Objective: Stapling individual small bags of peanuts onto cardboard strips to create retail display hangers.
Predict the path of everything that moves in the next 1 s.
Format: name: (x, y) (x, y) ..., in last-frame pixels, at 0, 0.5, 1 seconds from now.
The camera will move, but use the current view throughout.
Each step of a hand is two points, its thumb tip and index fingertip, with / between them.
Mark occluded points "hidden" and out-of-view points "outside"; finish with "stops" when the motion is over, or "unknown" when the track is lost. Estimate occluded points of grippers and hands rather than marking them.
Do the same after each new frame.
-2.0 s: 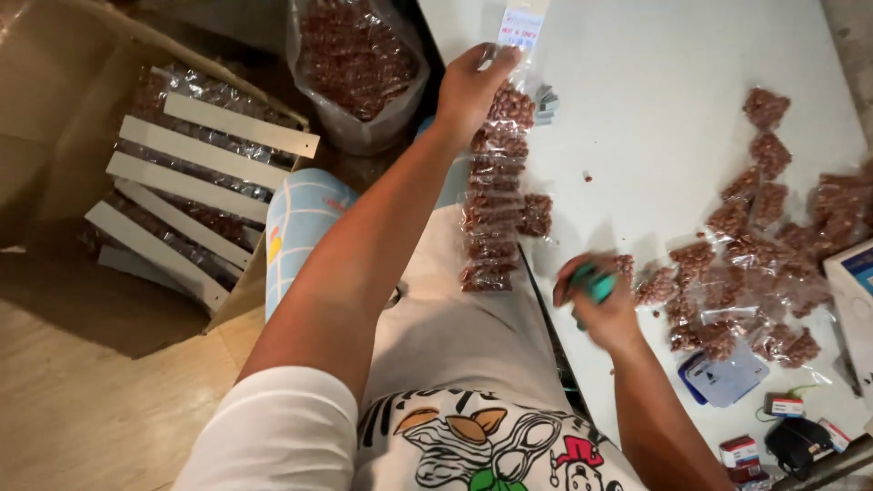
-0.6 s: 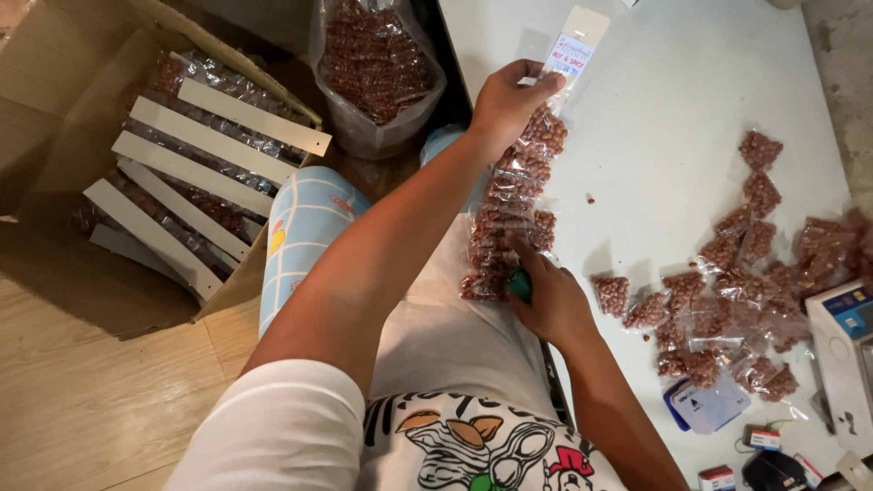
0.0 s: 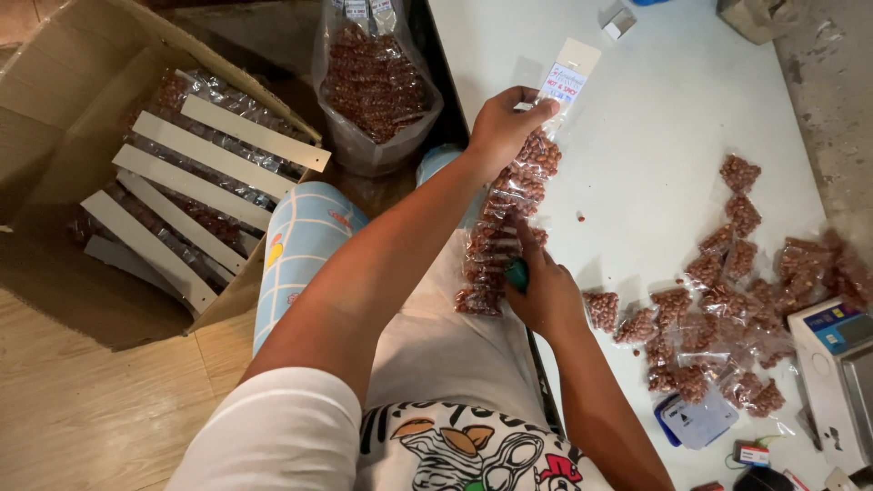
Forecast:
cardboard strip with stapled peanut bags: (520, 188) (497, 194) hidden
green stapler: (517, 274) (568, 268) (555, 277)
left hand: (551, 107)/(545, 106) (495, 129)/(499, 112) (138, 168)/(132, 140)
right hand: (518, 291)/(521, 220) (550, 277)/(549, 243) (545, 277)/(539, 247)

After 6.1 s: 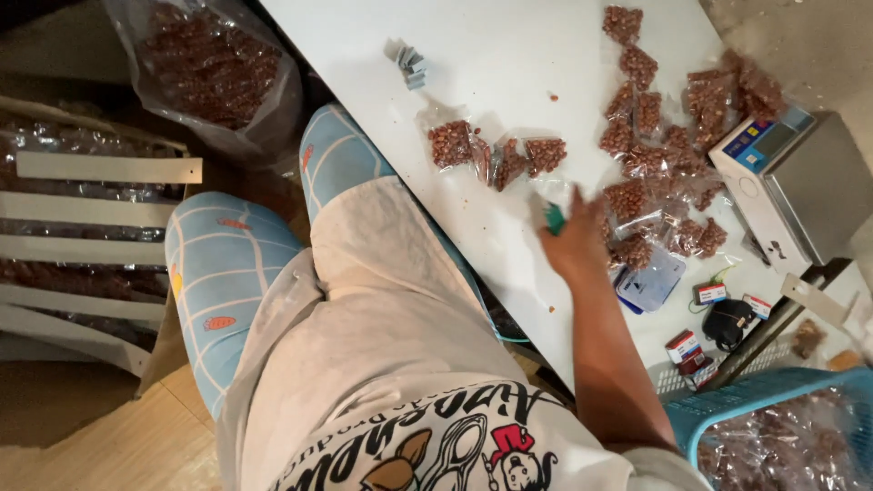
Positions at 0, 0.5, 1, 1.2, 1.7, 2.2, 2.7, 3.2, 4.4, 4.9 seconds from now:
green stapler: (554, 218) (561, 207) (551, 198) (628, 233) (636, 200) (547, 174) (580, 232) (613, 200) (665, 145) (716, 165)
small bag of peanuts: (623, 199) (583, 176) (558, 154) (496, 116) stops
small bag of peanuts: hidden (636, 214) (636, 214) (641, 215) (606, 197) (557, 156) (546, 167) stops
small bag of peanuts: hidden hidden hidden hidden hidden hidden hidden (641, 189) (544, 234) (544, 234)
right hand: (544, 233)/(577, 190) (561, 222)/(576, 187) (544, 211)/(573, 169) (609, 263)/(651, 202) (621, 218)/(636, 209) (525, 179)/(552, 155) (580, 246)/(598, 221) (600, 205)/(640, 195) (634, 151)/(662, 150) (719, 138)/(718, 138)

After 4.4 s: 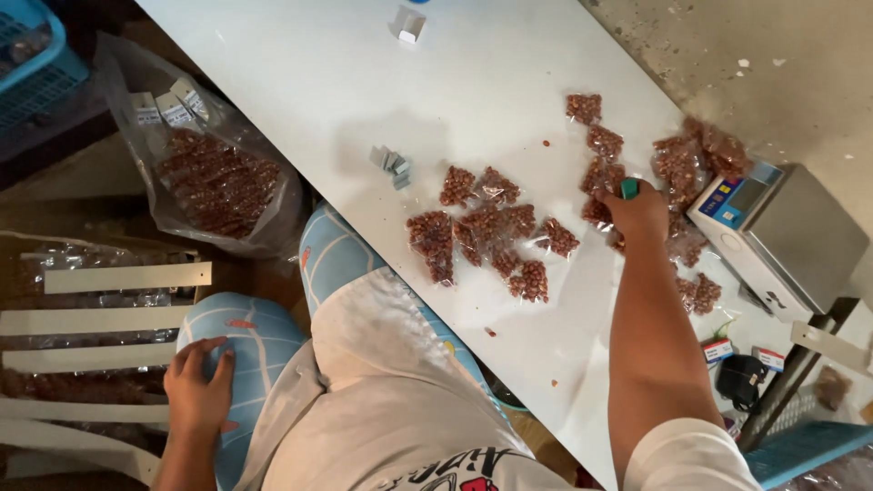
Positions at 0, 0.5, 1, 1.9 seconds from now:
green stapler: (629, 188) (677, 203) (580, 156) (577, 224)
small bag of peanuts: (558, 237) (558, 237) (558, 237) (543, 247)
small bag of peanuts: hidden (655, 174) (552, 136) (510, 156)
right hand: (600, 196)/(627, 192) (673, 179)/(673, 179) (555, 154)/(578, 129) (559, 232)/(592, 219)

